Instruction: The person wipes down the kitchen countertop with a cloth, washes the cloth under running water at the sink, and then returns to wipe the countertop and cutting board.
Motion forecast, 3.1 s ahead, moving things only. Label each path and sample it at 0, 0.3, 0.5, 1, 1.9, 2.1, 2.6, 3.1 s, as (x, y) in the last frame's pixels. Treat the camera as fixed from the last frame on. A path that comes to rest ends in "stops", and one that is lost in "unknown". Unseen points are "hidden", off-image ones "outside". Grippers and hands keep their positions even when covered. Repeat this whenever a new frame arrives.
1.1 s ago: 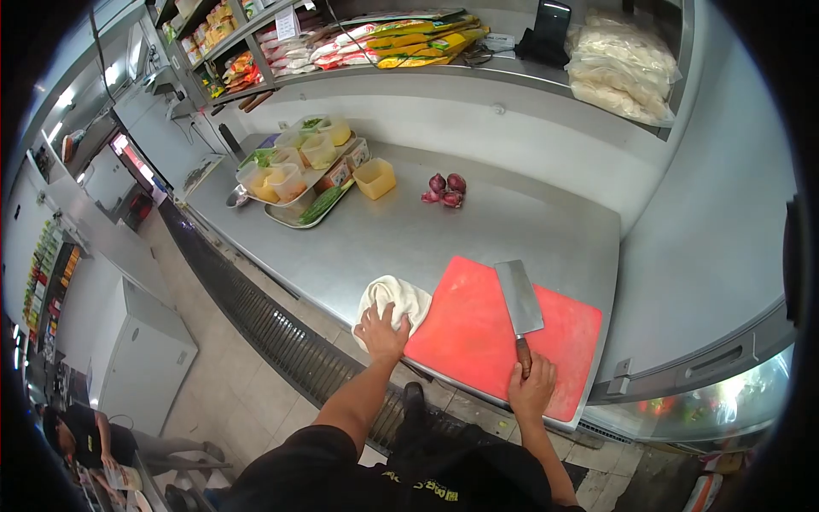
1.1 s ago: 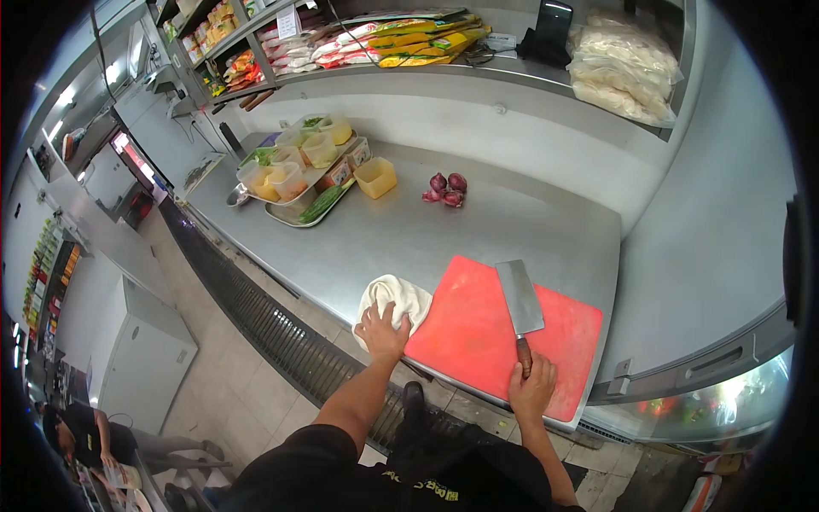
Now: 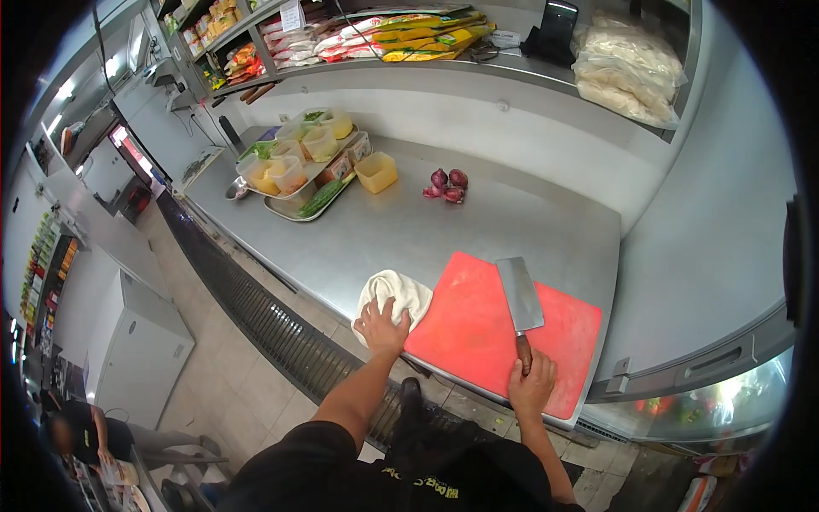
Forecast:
white cloth: (394, 298) (394, 298) (394, 298) (394, 298) (396, 299) (395, 291) (505, 203) (505, 203)
yellow plastic container: (376, 172) (376, 172) (376, 172) (376, 172) (376, 172) (376, 172) (376, 172) (357, 195)

